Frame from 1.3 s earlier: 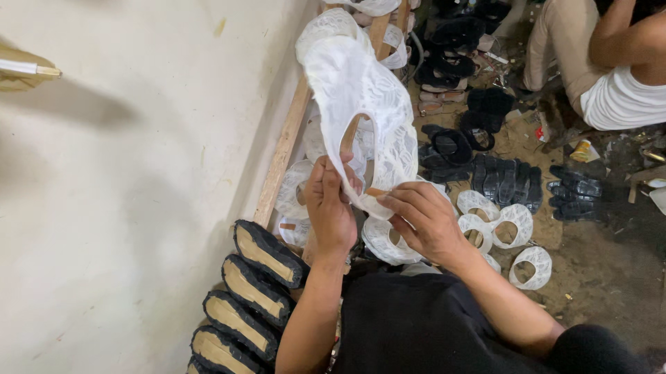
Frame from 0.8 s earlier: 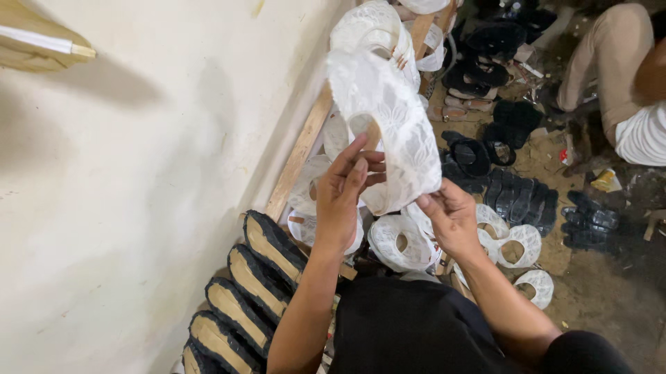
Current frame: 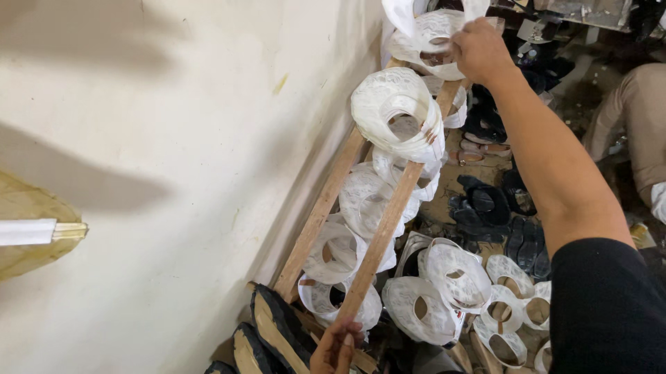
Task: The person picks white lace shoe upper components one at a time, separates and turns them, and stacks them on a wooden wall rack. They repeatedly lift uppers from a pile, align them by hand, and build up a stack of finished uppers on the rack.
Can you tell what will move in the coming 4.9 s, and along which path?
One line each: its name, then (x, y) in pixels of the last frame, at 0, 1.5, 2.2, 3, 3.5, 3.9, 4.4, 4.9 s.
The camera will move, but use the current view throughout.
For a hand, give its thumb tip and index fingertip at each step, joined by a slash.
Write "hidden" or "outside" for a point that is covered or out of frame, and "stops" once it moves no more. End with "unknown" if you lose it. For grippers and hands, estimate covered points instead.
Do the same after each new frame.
white lace shoe upper: (437, 16) (416, 53) (422, 69) stops
white lace shoe upper: hidden hidden (432, 163) (442, 184) (542, 198) (616, 200) (535, 241) (422, 276)
white lace shoe upper: hidden hidden (374, 205) (385, 210) (405, 215) (433, 227) (425, 284) (343, 296)
left hand: (347, 338)/(348, 320) (350, 346)/(349, 328) (405, 332)/(409, 315) (398, 240)/(384, 218) (402, 243)/(400, 236) (437, 261)/(430, 257) (434, 320)/(440, 301) (379, 333)/(385, 312)
right hand: (449, 42)/(452, 41) (444, 84)/(443, 59) (423, 192)/(422, 181) (452, 228)/(453, 219) (557, 255)/(560, 249) (615, 301)/(623, 292) (594, 359)/(601, 358) (512, 357)/(527, 347)

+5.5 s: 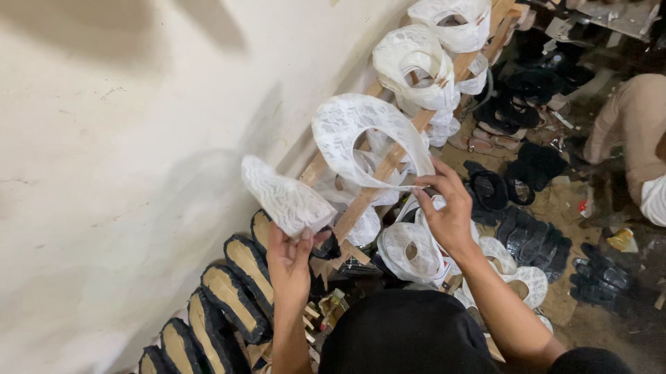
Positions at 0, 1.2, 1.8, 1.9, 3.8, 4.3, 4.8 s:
white lace shoe upper: (371, 140) (361, 137) (330, 133) (326, 125) (330, 177) stops
white lace shoe upper: (286, 197) hidden (318, 178) (318, 178) hidden hidden hidden
left hand: (308, 232)/(300, 211) (319, 180)/(338, 158) (293, 190)/(312, 169) (286, 198)/(281, 178) unknown
right hand: (416, 193)/(418, 182) (394, 186)/(384, 158) (360, 206)/(349, 189) (357, 194)/(346, 186) (463, 89)/(472, 61) (439, 92)/(453, 79) (464, 113)/(482, 110)

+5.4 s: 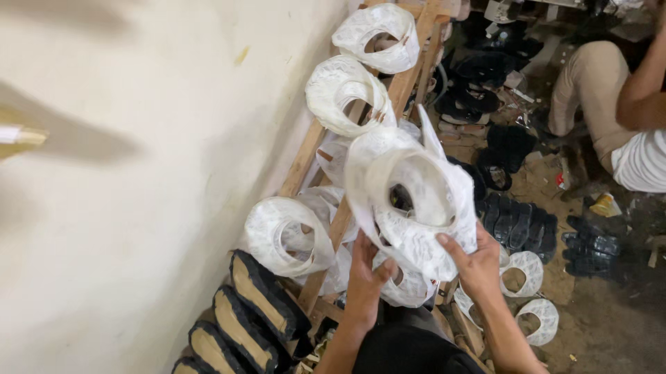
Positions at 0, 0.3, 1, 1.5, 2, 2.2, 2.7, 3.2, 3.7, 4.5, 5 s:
white lace shoe upper: (432, 192) (367, 175) (293, 208) (283, 225) (302, 223) (313, 208) (326, 120) (314, 166) (315, 151) (320, 165) (320, 165)
white lace shoe upper: (401, 197) (328, 274) outside outside outside outside (243, 353) (245, 348) (247, 338) (276, 330) (279, 324)
white lace shoe upper: (380, 171) (277, 223) (266, 316) (256, 306) (248, 307) (225, 340) (159, 339) (167, 327) (169, 312) (203, 303) (203, 296)
left hand: (390, 263)/(368, 229) (303, 275)/(306, 244) (243, 359)/(263, 308) (255, 349)/(279, 311) (254, 355)/(268, 319) outside/(245, 341) (218, 373)/(214, 351) (225, 366)/(220, 343) (227, 353)/(222, 332) (254, 342)/(253, 324) (256, 338)/(253, 319)
right hand: (438, 239)/(442, 222) (404, 279)/(393, 256) (329, 282)/(318, 271) (323, 321)/(308, 291) (348, 289)/(338, 271) (356, 286)/(345, 260) (352, 219)/(341, 211) (357, 199)/(325, 181) (350, 194)/(346, 188) (377, 134)/(373, 110) (380, 131)/(366, 102)

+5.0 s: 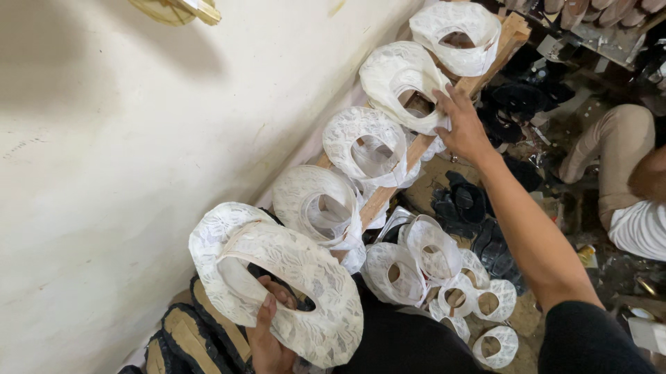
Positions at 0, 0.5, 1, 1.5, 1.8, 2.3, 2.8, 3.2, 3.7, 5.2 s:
white lace shoe upper: (364, 145) (371, 142) (368, 70) (399, 87) (402, 84) (403, 90) stops
white lace shoe upper: (295, 291) (292, 289) (296, 290) (298, 295) (305, 271) (343, 197) (492, 201) (440, 289) (408, 264) (363, 141)
white lace shoe upper: (224, 244) (221, 241) (227, 242) (227, 248) (241, 231) (282, 185) (305, 209) (385, 236) (359, 214) (213, 292)
left hand: (270, 299)/(268, 280) (269, 294)/(268, 276) (271, 296)/(269, 276) (274, 300)/(272, 282) (277, 277)/(275, 263) (324, 222)/(313, 200) (287, 223)/(295, 219) (391, 301)/(356, 250) (375, 274)/(366, 227) (168, 364)/(206, 294)
right hand: (437, 128)/(434, 95) (398, 187)/(392, 178) (410, 129)/(408, 120) (423, 119)/(422, 105) (427, 123)/(417, 83) (384, 230)/(383, 192) (533, 200)/(525, 166) (456, 316)/(420, 257) (427, 263)/(435, 234) (398, 180)/(387, 172)

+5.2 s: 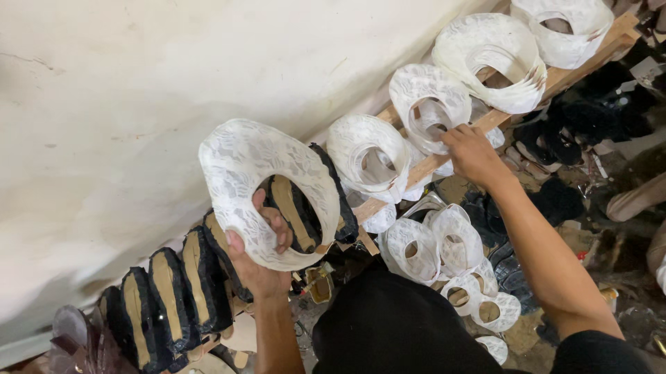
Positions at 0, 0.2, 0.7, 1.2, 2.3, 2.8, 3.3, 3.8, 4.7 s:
white lace shoe upper: (268, 192) (297, 180) (343, 159) (363, 148) (411, 135) (568, 18) (524, 11) (486, 60) (486, 60)
left hand: (225, 233)/(261, 193) (248, 212)/(288, 177) (288, 184)/(329, 158) (314, 178)/(352, 147) (390, 182)/(391, 151) (347, 205)/(353, 190) (339, 217)/(343, 204) (352, 214)/(357, 199) (414, 237)/(423, 228)
right hand: (453, 153)/(445, 142) (461, 157)/(445, 142) (447, 159)/(444, 148) (409, 227)/(411, 201) (424, 223)/(413, 210) (543, 50)/(544, 37) (526, 43)/(521, 33) (525, 70)/(538, 47) (490, 170)/(494, 158)

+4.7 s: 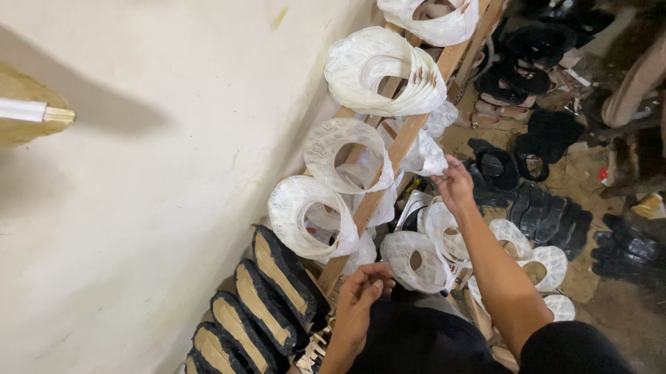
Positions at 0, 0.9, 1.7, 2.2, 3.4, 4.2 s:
white lace shoe upper: (421, 154) (456, 167) (466, 242) (645, 259) (446, 305) (639, 281)
white lace shoe upper: hidden (385, 204) (413, 252) (319, 271) (419, 262) (432, 261)
left hand: (382, 284)/(388, 269) (396, 224)/(384, 202) (444, 287)/(453, 260) (301, 287)/(315, 276) (417, 300)/(431, 281) (395, 307)/(397, 294)
right hand: (443, 164)/(441, 149) (477, 192)/(506, 168) (500, 293)/(526, 246) outside (496, 364)/(492, 318) (610, 341)/(596, 307)

